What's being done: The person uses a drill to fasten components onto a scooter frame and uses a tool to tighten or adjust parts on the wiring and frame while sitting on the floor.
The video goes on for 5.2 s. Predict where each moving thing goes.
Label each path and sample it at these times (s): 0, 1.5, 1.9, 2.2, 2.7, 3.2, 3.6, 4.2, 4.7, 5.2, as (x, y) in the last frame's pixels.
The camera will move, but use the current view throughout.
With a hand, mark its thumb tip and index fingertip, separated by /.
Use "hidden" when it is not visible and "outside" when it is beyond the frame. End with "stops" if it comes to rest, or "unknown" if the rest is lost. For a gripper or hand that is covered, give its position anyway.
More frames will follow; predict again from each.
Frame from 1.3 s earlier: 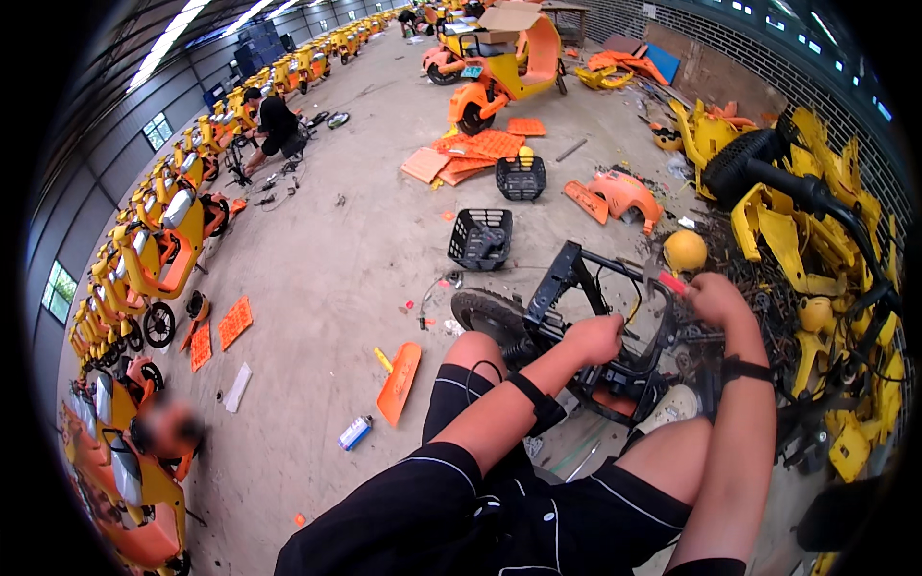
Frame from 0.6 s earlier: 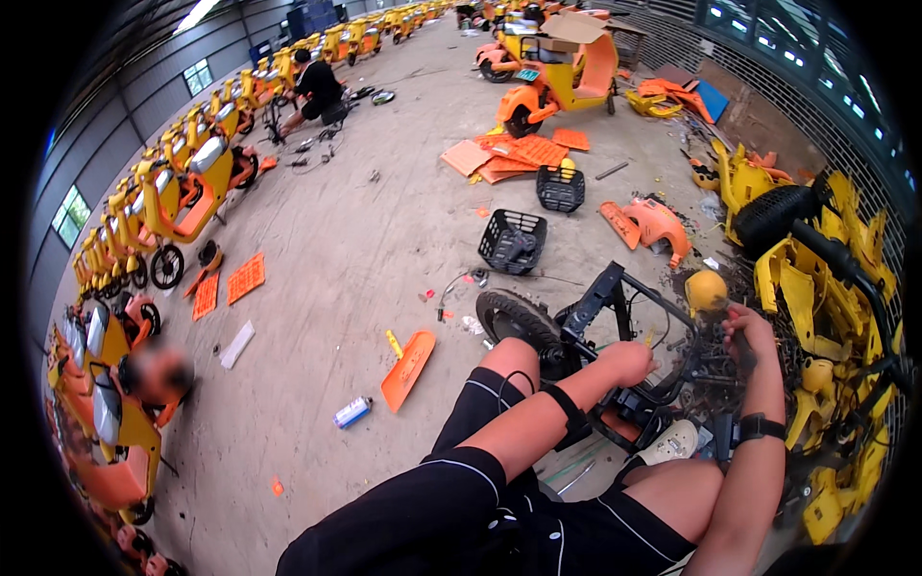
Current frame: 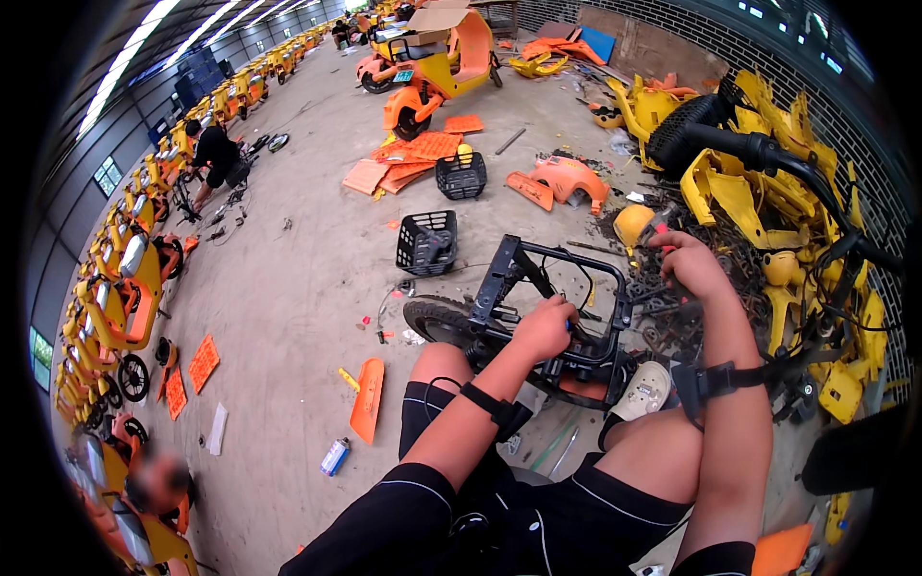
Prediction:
hammer with red and black handle: (666, 238) (652, 282) (655, 284) (653, 294) (649, 313) (639, 313) (648, 306) (648, 308) (645, 310) (639, 302)
left hand: (565, 326)/(570, 318) (560, 330)/(567, 327) (560, 330)/(565, 326) (561, 330)/(565, 327) (570, 326)/(571, 324) (634, 415)/(666, 384) (676, 386)/(670, 379) (673, 361)/(663, 369) (662, 352)/(656, 362) (667, 352)/(659, 362)
right hand: (665, 268)/(650, 244) (660, 310)/(646, 309) (664, 315)/(649, 313) (661, 332)/(647, 331) (636, 358)/(637, 356) (642, 370)/(636, 358) (643, 350)/(637, 342) (650, 319)/(640, 274) (641, 311)/(622, 281) (629, 358)/(631, 340)

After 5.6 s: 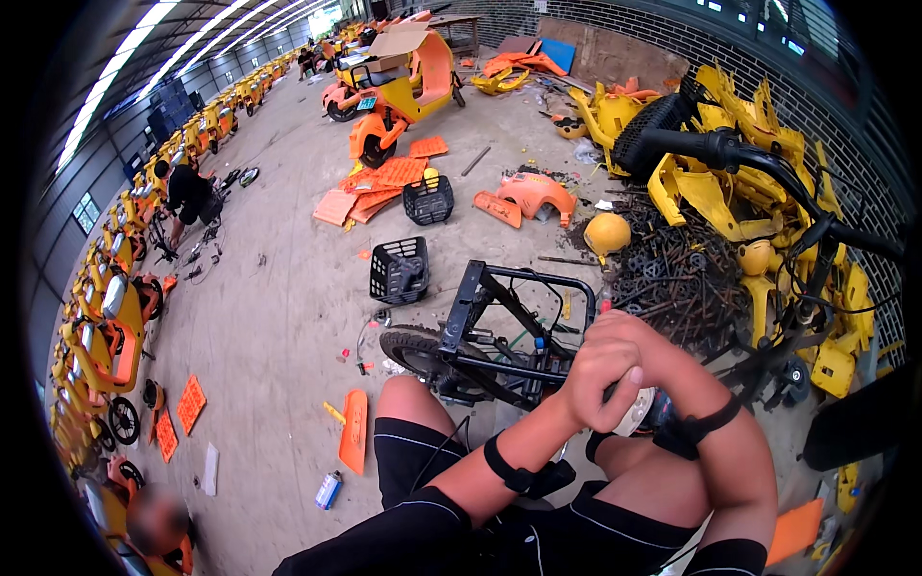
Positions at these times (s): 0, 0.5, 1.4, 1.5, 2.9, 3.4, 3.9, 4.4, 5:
hammer with red and black handle: (605, 311) (613, 307) (604, 311) (603, 311) (588, 314) (591, 295) (588, 290) (588, 296) (583, 295)
left hand: (633, 375)/(625, 383) (641, 379)/(630, 386) (646, 379)/(636, 379) (646, 379)/(637, 378) (553, 357)/(526, 375) (550, 358)/(528, 376) (546, 358)/(528, 376) (556, 355)/(535, 373) (556, 353)/(536, 370)
right hand: (597, 380)/(602, 360) (599, 380)/(597, 365) (608, 380)/(606, 362) (610, 381)/(603, 361) (630, 355)/(637, 344) (630, 353)/(637, 345) (632, 346)/(634, 327) (638, 328)/(642, 305) (638, 317)/(634, 306)

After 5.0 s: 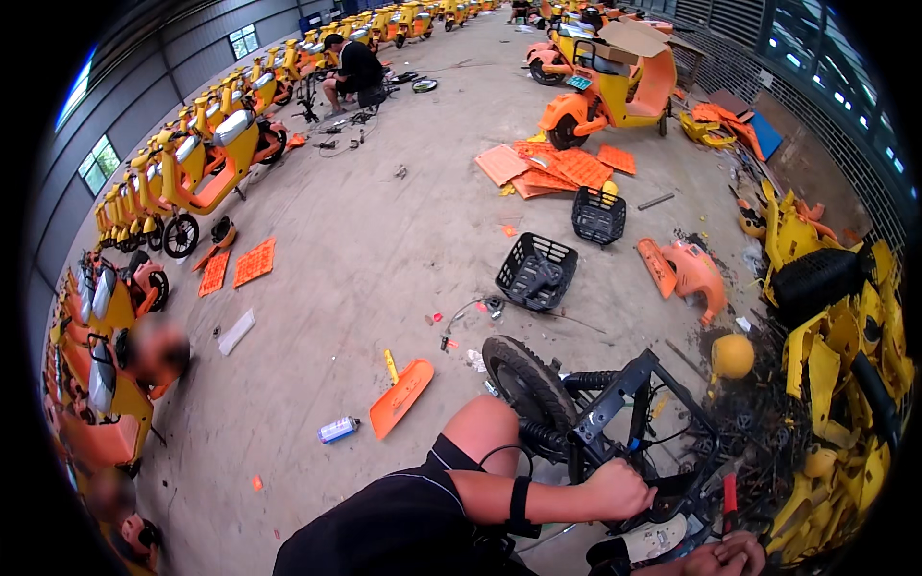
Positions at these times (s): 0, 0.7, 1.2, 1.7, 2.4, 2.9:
hammer with red and black handle: (730, 498) (729, 499) (730, 509) (739, 506) (734, 503) (726, 521)
right hand: (750, 553)/(754, 540) (705, 573)/(713, 567) outside/(695, 575) (706, 572)/(708, 568) (708, 563)/(716, 556) (685, 543)/(690, 539)

